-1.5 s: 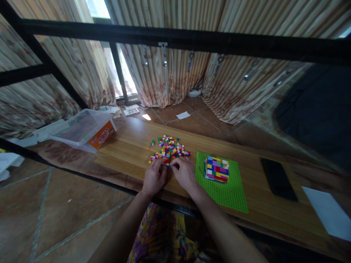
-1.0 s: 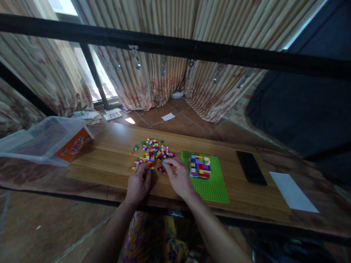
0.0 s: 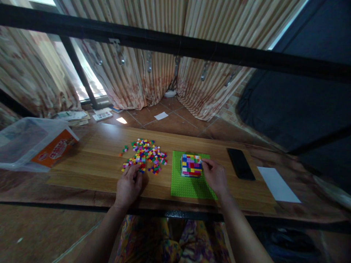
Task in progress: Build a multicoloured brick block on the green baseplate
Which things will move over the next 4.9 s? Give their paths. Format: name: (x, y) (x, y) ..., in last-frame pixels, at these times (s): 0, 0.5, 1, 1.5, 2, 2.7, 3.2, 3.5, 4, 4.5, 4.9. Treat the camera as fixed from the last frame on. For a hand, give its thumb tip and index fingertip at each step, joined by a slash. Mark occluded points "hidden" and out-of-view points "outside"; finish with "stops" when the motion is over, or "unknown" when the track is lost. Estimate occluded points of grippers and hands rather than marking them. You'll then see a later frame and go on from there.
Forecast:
green baseplate with multicoloured brick block: (192, 172) (192, 172) (190, 173) (189, 173) (189, 173) (189, 173) (189, 173) (189, 173) (185, 172) (186, 174) (199, 175)
right hand: (204, 162)/(200, 161) (201, 163)/(200, 163) (198, 165)/(197, 162) (196, 164)/(197, 163) (193, 163)/(196, 162) (195, 158)/(195, 161) (194, 158)/(194, 152) (191, 158)/(188, 154) (190, 158)/(188, 156) (186, 164)/(183, 154) (199, 163)/(195, 157)

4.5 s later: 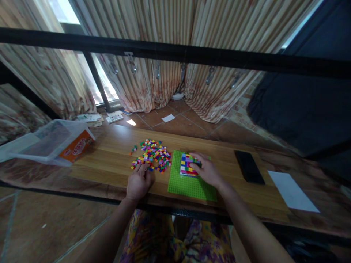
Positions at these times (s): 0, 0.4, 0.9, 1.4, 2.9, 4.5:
green baseplate with multicoloured brick block: (192, 174) (205, 176) (202, 173) stops
right hand: (192, 164)/(189, 154) (205, 164)/(201, 158) (163, 165)/(160, 165) (155, 162)/(154, 163) (213, 164)/(214, 164) (219, 161)/(215, 163)

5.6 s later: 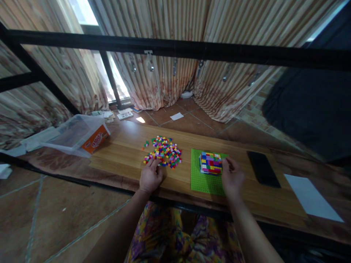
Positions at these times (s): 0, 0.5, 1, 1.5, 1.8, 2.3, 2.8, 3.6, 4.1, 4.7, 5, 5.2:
small pink brick: hidden hidden (180, 160) (185, 167) (192, 171) (224, 163) (217, 158) hidden hidden hidden hidden hidden
small red brick: hidden hidden hidden (177, 166) (183, 171) (172, 171) (173, 171) (173, 171) (173, 173) (198, 193) (202, 199) (205, 201)
small dark green brick: hidden hidden hidden hidden hidden hidden hidden hidden hidden (196, 192) (201, 198) (204, 200)
left hand: (159, 167)/(162, 162) (159, 167)/(162, 162) (159, 167)/(162, 162) (176, 168)/(175, 163) (183, 170)/(184, 170) (172, 173)/(174, 172) (172, 173)/(174, 173) (172, 173)/(174, 172) (173, 174)/(174, 172) (199, 196)/(195, 190) (205, 204)/(201, 199) (208, 204)/(204, 201)
right hand: (224, 160)/(223, 158) (182, 163)/(178, 159) (182, 162)/(180, 161) (186, 168)/(183, 164) (195, 174)/(191, 168) (224, 163)/(222, 163) (221, 160)/(216, 160) (217, 160)/(218, 157) (218, 158)/(220, 157) (199, 197)/(196, 193) (203, 202)/(201, 201) (208, 203)/(205, 203)

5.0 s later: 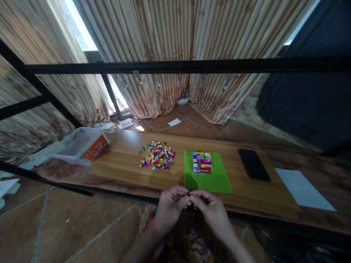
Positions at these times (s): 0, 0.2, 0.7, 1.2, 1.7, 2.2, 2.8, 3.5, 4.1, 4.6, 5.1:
small red brick: (190, 194) (192, 196) (217, 191) (225, 189) (228, 182) (224, 172) (211, 157) (208, 155) hidden hidden hidden
small dark green brick: (189, 194) (191, 195) (200, 167) hidden hidden hidden hidden hidden hidden hidden hidden
left hand: (193, 198)/(189, 195) (194, 198)/(192, 196) (199, 169)/(202, 169) (206, 159)/(208, 159) (205, 159)/(207, 161) (203, 161)/(208, 158) (197, 163)/(202, 157) (199, 164)/(205, 157) (200, 164)/(204, 157) (199, 170)/(204, 162) (195, 170)/(202, 164)
right hand: (190, 197)/(189, 197) (194, 197)/(193, 198) (220, 192)/(217, 189) (229, 188)/(225, 189) (231, 182)/(228, 182) (226, 172)/(224, 172) (212, 158)/(210, 158) (208, 157)/(207, 155) (206, 154)/(208, 150) (212, 150)/(209, 152) (206, 154)/(206, 155)

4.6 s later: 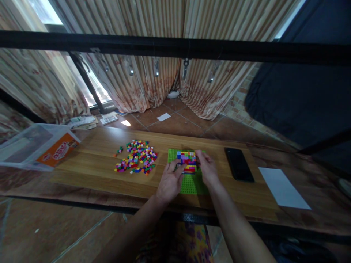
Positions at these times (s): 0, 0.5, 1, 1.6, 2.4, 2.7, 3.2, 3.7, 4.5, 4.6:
small orange brick: hidden hidden hidden (147, 174) (163, 195) (165, 200) (157, 186) (155, 185) (159, 175) (166, 169)
left hand: (182, 175)/(187, 165) (178, 175)/(186, 168) (142, 180)/(145, 176) (147, 176)/(150, 172) (164, 198)/(164, 196) (165, 198)/(166, 196) (157, 189)/(158, 186) (156, 188)/(157, 186) (161, 176)/(161, 176) (166, 170)/(168, 169)
right hand: (197, 152)/(194, 153) (191, 157)/(191, 157) (195, 159)/(191, 161) (197, 159)/(194, 160) (166, 198)/(165, 197) (174, 190)/(173, 190) (185, 163)/(181, 163) (186, 162)/(184, 162) (187, 165)/(182, 163) (187, 165)/(183, 162)

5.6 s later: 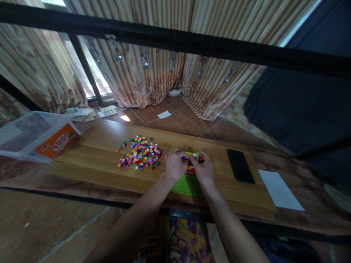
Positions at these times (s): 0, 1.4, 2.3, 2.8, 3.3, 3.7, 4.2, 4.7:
small purple brick: hidden hidden hidden hidden hidden hidden (151, 162) (180, 158)
left hand: (185, 160)/(190, 159) (158, 168)/(159, 169) (186, 160)/(189, 161) (188, 165)/(189, 163) (171, 166)/(176, 161) (153, 168)/(155, 165) (153, 167)/(155, 164) (179, 161)/(183, 161)
right hand: (192, 157)/(198, 151) (208, 166)/(210, 162) (207, 169)/(205, 165) (205, 169)/(203, 165) stops

